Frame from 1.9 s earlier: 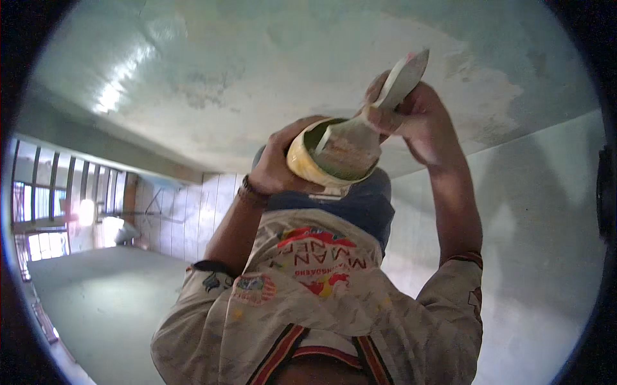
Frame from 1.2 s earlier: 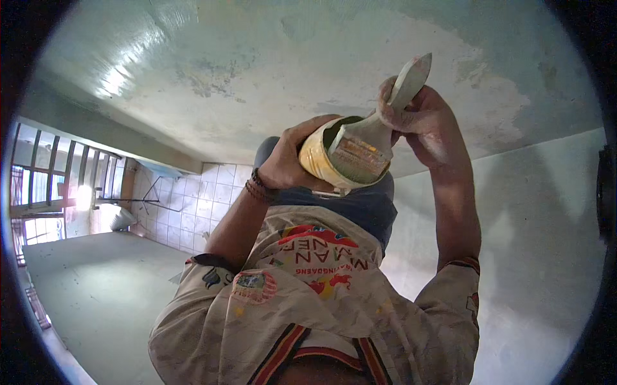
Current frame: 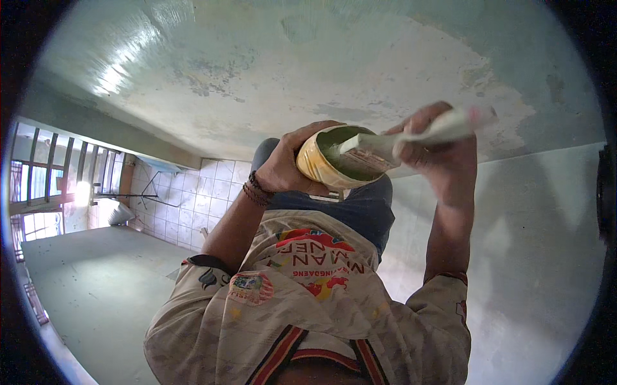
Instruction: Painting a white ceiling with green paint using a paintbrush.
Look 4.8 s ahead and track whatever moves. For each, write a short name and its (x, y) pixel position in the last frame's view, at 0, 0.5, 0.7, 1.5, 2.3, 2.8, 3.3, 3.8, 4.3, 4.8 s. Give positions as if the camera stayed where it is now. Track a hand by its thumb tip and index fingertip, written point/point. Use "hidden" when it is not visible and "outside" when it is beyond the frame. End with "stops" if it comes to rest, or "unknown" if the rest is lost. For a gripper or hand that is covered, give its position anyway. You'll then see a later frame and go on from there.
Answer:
yellow plastic paint cup: (330, 161) (331, 160) (332, 160) (326, 160) (338, 141) (299, 146) (271, 155) (270, 149) (265, 152) (272, 154)
wide paintbrush with white handle: (381, 149) (366, 161) (366, 159) (383, 135) (411, 112) (423, 134) (453, 47) (492, 5) (409, 100) (517, 12)
left hand: (331, 195)/(344, 128) (329, 199)/(343, 131) (327, 199)/(340, 136) (331, 192)/(340, 125) (344, 182)/(337, 126) (307, 189)/(307, 141) (283, 198)/(280, 152) (277, 187)/(275, 144) (271, 194)/(272, 146) (277, 197)/(279, 146)
right hand: (395, 151)/(407, 135) (357, 200)/(372, 192) (356, 196)/(373, 189) (407, 112)/(404, 103) (439, 108)/(427, 102) (431, 133)/(430, 131) (454, 54)/(458, 62) (491, 3)/(502, 18) (421, 86)/(424, 96) (523, 15)/(531, 29)

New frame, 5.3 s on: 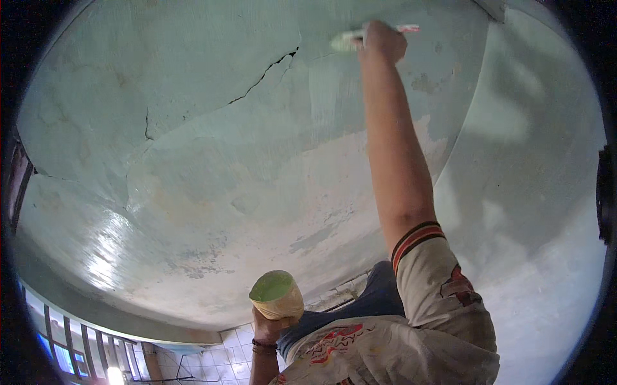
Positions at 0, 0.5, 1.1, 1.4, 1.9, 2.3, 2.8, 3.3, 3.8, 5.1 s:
yellow plastic paint cup: (277, 295) (275, 299) (281, 295) (271, 300) (274, 300) (270, 302) (269, 304) (263, 305) (255, 314) (240, 300)
wide paintbrush with white handle: (367, 34) (354, 166) (340, 131) (337, 66) (337, 118) (324, 122) (324, 190) (331, 108) (318, 173) (318, 193)
left hand: (294, 319)/(277, 290) (293, 321)/(276, 292) (295, 320)/(281, 288) (289, 323)/(274, 292) (289, 322)/(274, 292) (288, 327)/(273, 296) (285, 330)/(269, 296) (282, 329)/(266, 300) (278, 335)/(260, 309) (263, 320)/(240, 296)
right hand: (365, 39)/(372, 43) (358, 148)/(363, 150) (336, 125)/(346, 126) (329, 55)/(347, 58) (333, 117)/(342, 119) (320, 111)/(326, 117) (317, 182)/(327, 182) (329, 94)/(338, 98) (316, 163)/(326, 163) (318, 185)/(322, 187)

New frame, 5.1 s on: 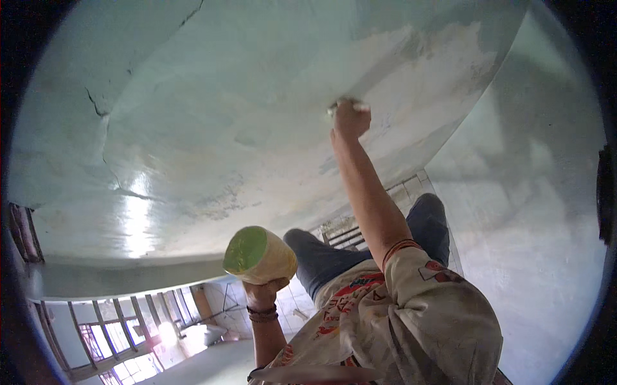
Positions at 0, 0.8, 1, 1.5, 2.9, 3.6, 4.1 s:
yellow plastic paint cup: (259, 256) (282, 242) (291, 239) (288, 241) (294, 244) (307, 244) (299, 258)
wide paintbrush with white handle: (346, 108) outside outside outside outside outside (365, 128)
left hand: (286, 279)/(260, 249) (303, 273)/(282, 238) (315, 269)/(292, 229) (313, 271)/(290, 231) (317, 274)/(296, 232) (329, 274)/(304, 228) (327, 280)/(298, 249)
right hand: (346, 99)/(350, 100) outside/(370, 8) outside outside outside outside (370, 137)/(368, 136)

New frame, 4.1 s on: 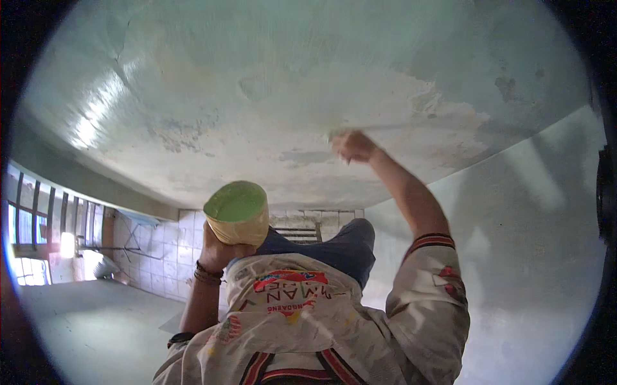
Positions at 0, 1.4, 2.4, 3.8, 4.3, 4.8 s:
yellow plastic paint cup: (237, 214) (251, 200) (228, 207) (201, 220) (201, 214) (239, 216)
wide paintbrush with white handle: (341, 138) (339, 157) (304, 60) (247, 150) (242, 145) (349, 198)
left hand: (255, 245)/(240, 205) (270, 240)/(252, 191) (241, 239)/(228, 197) (212, 250)/(198, 211) (211, 246)/(195, 201) (238, 238)/(242, 210)
right hand: (341, 147)/(340, 145) (338, 160)/(339, 157) (292, 87)/(301, 79) (243, 157)/(245, 154) (242, 149)/(244, 148) (354, 197)/(353, 198)

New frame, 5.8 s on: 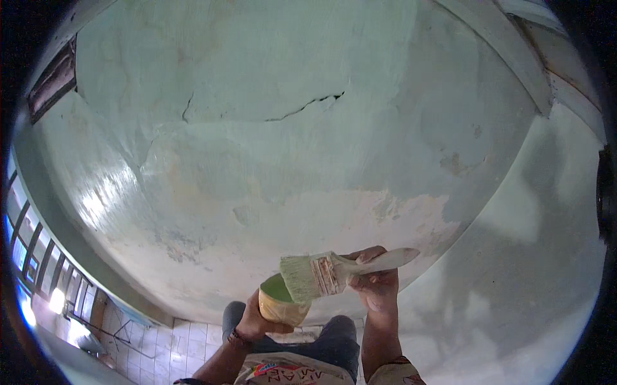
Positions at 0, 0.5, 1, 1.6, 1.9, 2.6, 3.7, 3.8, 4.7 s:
yellow plastic paint cup: (282, 303) (284, 292) (280, 308) (278, 304) (280, 300) hidden (278, 290) (278, 289) hidden
wide paintbrush with white handle: (347, 269) (348, 263) (296, 300) (295, 305) (294, 296) (294, 281) (332, 247) stops
left hand: (293, 327)/(284, 285) (290, 319)/(278, 272) (292, 324)/(278, 281) (291, 318)/(274, 277) (291, 317)/(272, 275) unknown
right hand: (348, 283)/(363, 259) (359, 275)/(370, 252) (302, 311)/(302, 300) (306, 306)/(297, 301) (307, 302)/(301, 295) (305, 291)/(311, 276) (347, 262)/(360, 232) stops

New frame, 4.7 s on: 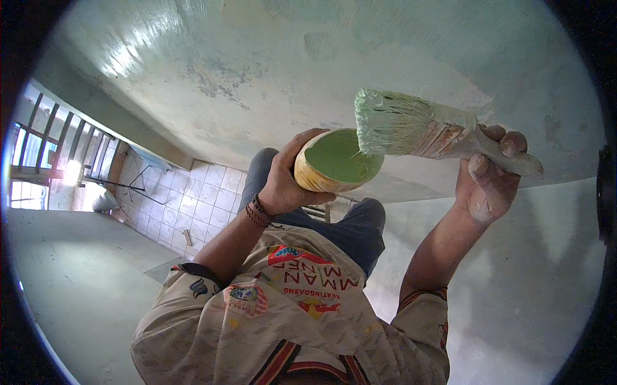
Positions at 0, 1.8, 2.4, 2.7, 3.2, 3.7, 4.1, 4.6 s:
wide paintbrush with white handle: (463, 136) (452, 138) (409, 165) (389, 175) (370, 166) (365, 167) (372, 159) (365, 156)
right hand: (479, 172)/(507, 140) (468, 171)/(496, 143) (420, 188)/(442, 171) (403, 187)/(412, 177) (387, 191)/(387, 176) (373, 213)/(377, 184) (383, 188)/(387, 168) (370, 189)/(375, 170)

